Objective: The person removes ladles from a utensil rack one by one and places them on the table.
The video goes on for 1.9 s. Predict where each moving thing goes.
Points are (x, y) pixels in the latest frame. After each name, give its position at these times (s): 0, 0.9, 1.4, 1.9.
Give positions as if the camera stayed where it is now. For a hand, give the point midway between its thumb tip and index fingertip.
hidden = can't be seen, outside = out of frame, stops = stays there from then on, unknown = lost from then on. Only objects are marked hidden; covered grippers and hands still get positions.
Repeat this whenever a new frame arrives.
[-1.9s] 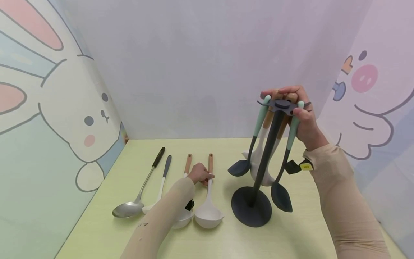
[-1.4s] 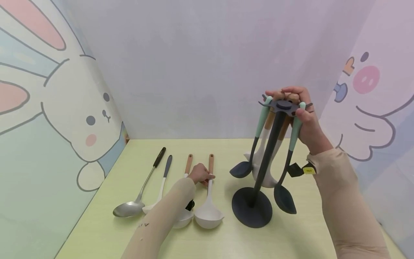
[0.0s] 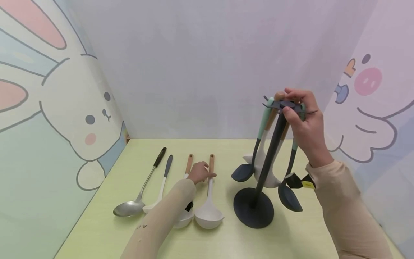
left hand: (212, 172) (244, 137) (263, 141) unknown

